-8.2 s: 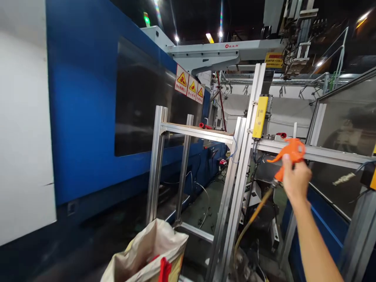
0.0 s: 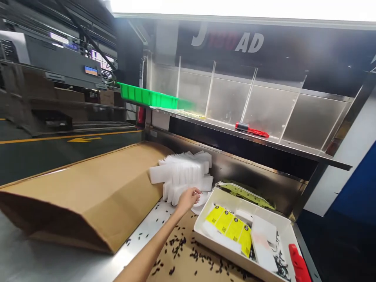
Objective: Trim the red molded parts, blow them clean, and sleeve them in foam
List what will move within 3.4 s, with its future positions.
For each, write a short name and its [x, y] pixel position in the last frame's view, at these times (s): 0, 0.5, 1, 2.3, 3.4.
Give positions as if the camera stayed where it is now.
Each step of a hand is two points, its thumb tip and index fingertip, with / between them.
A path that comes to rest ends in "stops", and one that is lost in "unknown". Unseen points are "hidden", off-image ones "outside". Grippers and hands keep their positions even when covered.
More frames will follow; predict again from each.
red and black molded part: hidden hidden [285, 223] [281, 237] [277, 228]
white foam sleeve: [200, 199] [202, 187] [228, 201] [252, 202] [258, 202]
left hand: [205, 190]/[204, 191] [200, 189]/[199, 188] [226, 188]/[229, 192] [256, 200]/[254, 204] [271, 223]/[271, 218]

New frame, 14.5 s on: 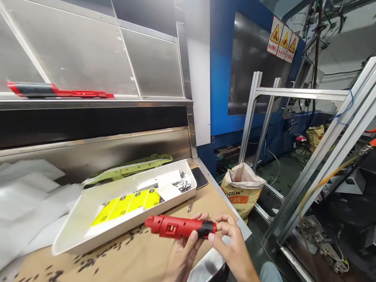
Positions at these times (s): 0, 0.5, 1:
red and black molded part: [181, 228] [164, 224] [157, 233]
left hand: [195, 227]/[198, 215] [181, 223]/[185, 214] unknown
right hand: [208, 234]/[207, 233] [187, 222]/[185, 222] [184, 217]/[180, 216]

